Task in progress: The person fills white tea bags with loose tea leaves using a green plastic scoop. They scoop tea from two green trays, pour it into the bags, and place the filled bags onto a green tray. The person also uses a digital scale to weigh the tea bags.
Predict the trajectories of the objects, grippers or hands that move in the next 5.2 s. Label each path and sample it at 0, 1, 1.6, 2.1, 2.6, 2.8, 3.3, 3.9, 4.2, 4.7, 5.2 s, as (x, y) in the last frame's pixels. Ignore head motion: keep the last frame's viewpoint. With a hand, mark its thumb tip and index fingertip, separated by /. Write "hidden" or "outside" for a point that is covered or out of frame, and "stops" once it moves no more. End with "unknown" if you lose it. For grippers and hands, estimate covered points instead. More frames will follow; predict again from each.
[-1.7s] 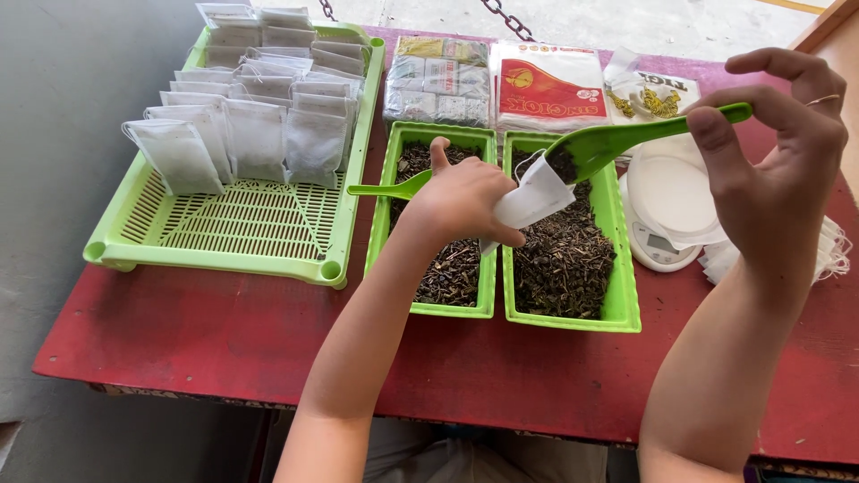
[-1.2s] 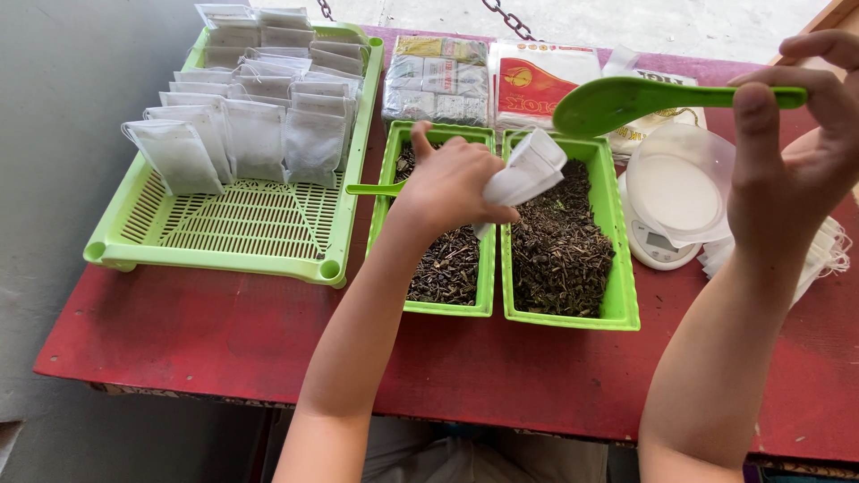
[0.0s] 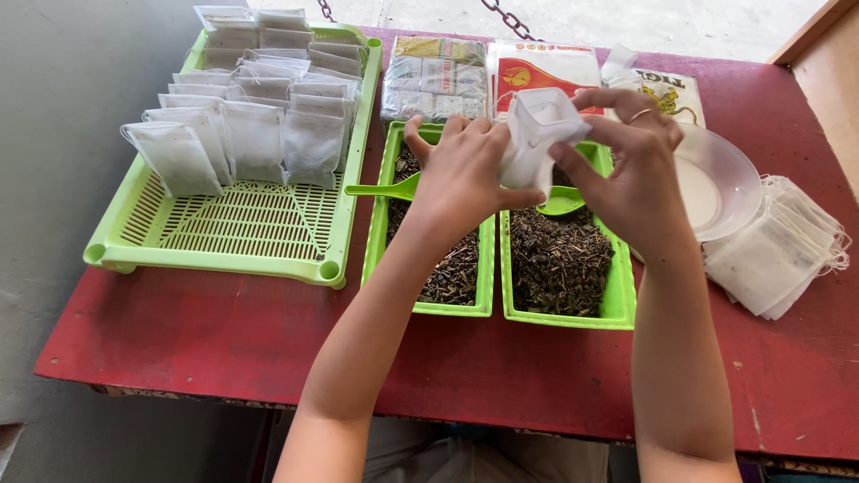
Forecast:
white tea bag: (540, 137) (576, 103) (570, 100) (566, 83) (564, 108) (562, 119) (552, 136) (540, 154) (540, 161) (539, 157) (587, 147)
left hand: (549, 202)/(509, 151) (531, 166)/(528, 156) (554, 176)/(546, 141) (554, 165)/(532, 176) (550, 162)/(531, 169) (546, 172)/(526, 177) (543, 153)/(532, 153) (519, 134)/(512, 136) (520, 135)/(514, 134) (520, 132)/(514, 133) (574, 119)/(567, 124)
right hand: (548, 152)/(555, 130) (570, 154)/(577, 126) (577, 144)/(583, 118) (568, 155)/(574, 124) (553, 175)/(559, 144) (556, 169)/(559, 139) (567, 147)/(568, 134) (576, 138)/(582, 126) (571, 136)/(574, 126) (576, 128)/(582, 121) (634, 122)/(639, 113)

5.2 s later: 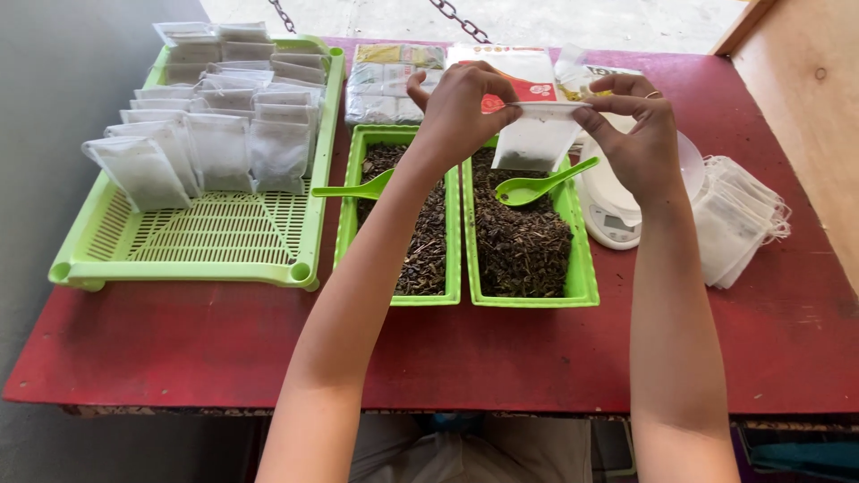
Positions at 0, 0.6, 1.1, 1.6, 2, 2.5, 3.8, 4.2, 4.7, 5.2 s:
white tea bag: (536, 137) (646, 126) (649, 150) (633, 146) (632, 146) (628, 150) (656, 121) (561, 80) (319, 88) (185, 160)
left hand: (521, 111)/(515, 116) (641, 88)/(639, 91) (641, 111)/(639, 116) (626, 105)/(627, 84) (610, 107)/(609, 107) (617, 111)/(616, 95) (635, 92)/(635, 94) (528, 53)/(530, 53) (271, 65)/(270, 66) (118, 146)/(124, 144)
right hand: (575, 110)/(580, 102) (701, 102)/(706, 96) (699, 125)/(702, 127) (702, 136)/(701, 123) (716, 141)/(711, 132) (681, 139)/(686, 125) (705, 111)/(711, 104) (606, 58)/(610, 53) (342, 70)/(343, 66) (195, 150)/(201, 147)

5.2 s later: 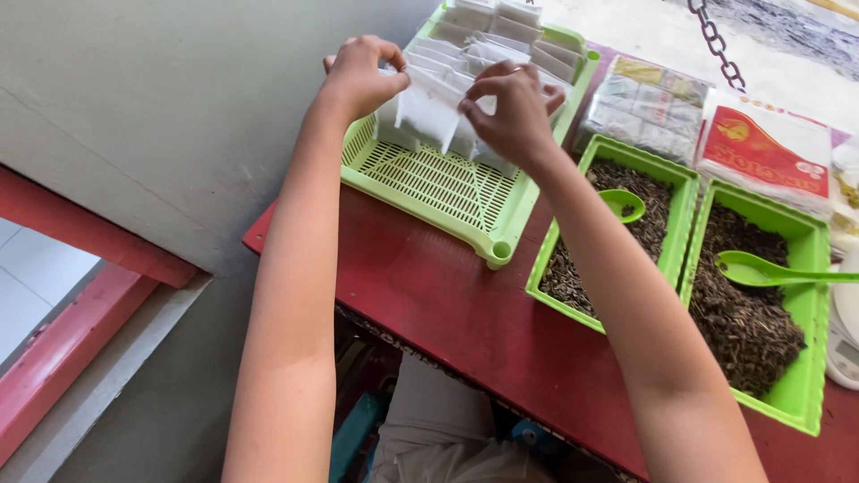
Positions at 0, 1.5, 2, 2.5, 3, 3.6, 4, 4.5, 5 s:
white tea bag: (432, 107) (365, 120) stops
white tea bag: hidden hidden hidden outside outside outside outside outside (853, 248)
left hand: (404, 79)/(406, 78) (642, 93)/(646, 96) outside outside outside outside outside outside outside
right hand: (461, 105)/(466, 104) (676, 135)/(671, 137) outside outside outside outside outside outside outside

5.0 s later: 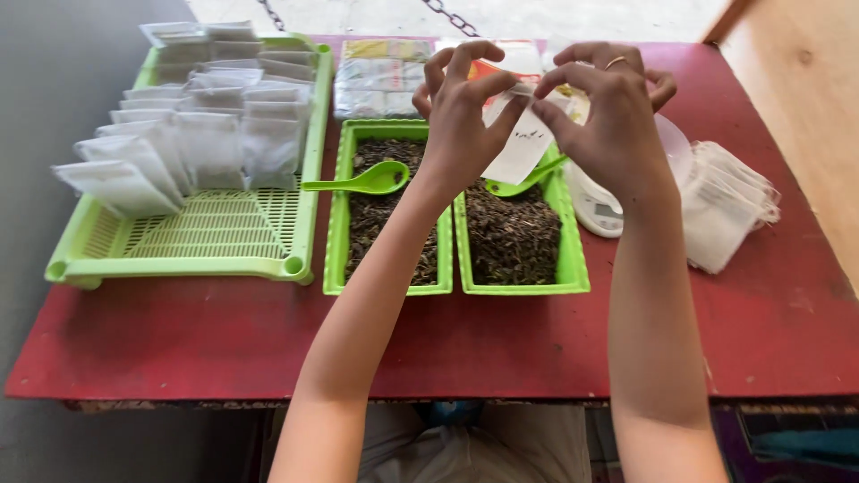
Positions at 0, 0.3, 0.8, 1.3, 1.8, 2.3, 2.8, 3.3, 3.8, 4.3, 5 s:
white tea bag: (521, 141) (471, 136) (472, 149) (477, 148) (464, 127) (471, 134) (476, 130) (480, 117) (472, 112) (469, 130) (444, 129)
left hand: (522, 101)/(521, 100) (475, 118)/(469, 117) (451, 127)/(440, 90) (491, 137)/(472, 133) (468, 123)/(456, 123) (455, 127)/(447, 125) (456, 126)/(445, 133) (466, 142)/(439, 126) (454, 125)/(450, 122) (455, 136)/(438, 137) (436, 176)/(419, 108)
right hand: (531, 105)/(537, 98) (486, 123)/(488, 117) (488, 134)/(489, 129) (486, 124)/(483, 117) (500, 127)/(491, 102) (509, 120)/(513, 108) (498, 130)/(496, 103) (504, 102)/(507, 86) (488, 127)/(484, 104) (503, 110)/(509, 92) (555, 115)/(557, 78)

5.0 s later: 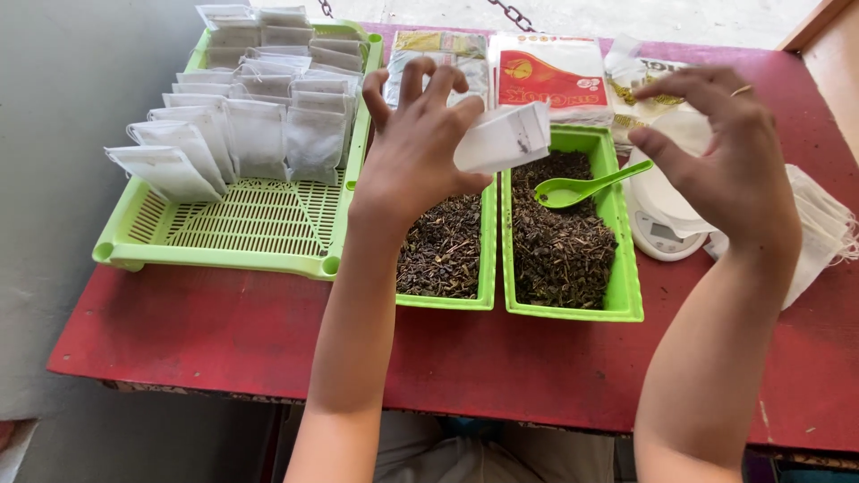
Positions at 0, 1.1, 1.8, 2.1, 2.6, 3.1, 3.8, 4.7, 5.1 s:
green plastic scoop: (591, 186) (573, 176) (575, 161) (571, 179) (581, 181) (621, 167) (651, 142) (649, 119) (656, 118)
white tea bag: (503, 141) (522, 155) (518, 155) (519, 155) (522, 154) (521, 161) (528, 181) (547, 168) (528, 142)
left hand: (488, 188)/(476, 115) (506, 199)/(493, 166) (505, 200)/(488, 171) (505, 202)/(488, 168) (506, 206)/(493, 154) (508, 211)/(491, 161) (516, 229)/(503, 186) (546, 199)/(543, 179) (508, 172)/(514, 152)
right hand: (631, 133)/(637, 92) (590, 148)/(585, 154) (586, 147)/(582, 151) (582, 155)/(578, 166) (601, 152)/(601, 163) (659, 125)/(666, 131) (731, 96)/(710, 112) (729, 109)/(706, 99) (738, 76)/(726, 91)

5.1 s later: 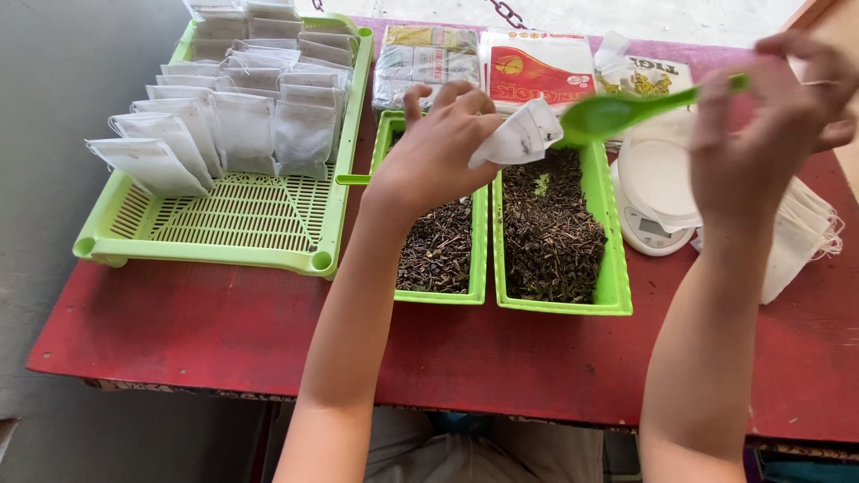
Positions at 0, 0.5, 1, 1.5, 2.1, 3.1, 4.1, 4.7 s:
green plastic scoop: (644, 109) (584, 186) (582, 196) stops
white tea bag: (519, 136) (501, 124) (545, 160) (558, 171) (558, 134) (571, 114) (576, 84) (578, 68)
left hand: (500, 165)/(505, 146) (473, 150)/(473, 135) (530, 196)/(540, 173) (551, 219)/(563, 147) (536, 192)/(516, 189) (540, 166)/(525, 150) (566, 161)/(531, 159) (529, 147)/(528, 156)
right hand: (724, 70)/(713, 85) (610, 148)/(611, 160) (587, 154)/(562, 113) (593, 145)/(581, 123) (611, 108)/(618, 115) (556, 163)/(554, 138) (565, 149)/(563, 119) (573, 146)/(569, 118)

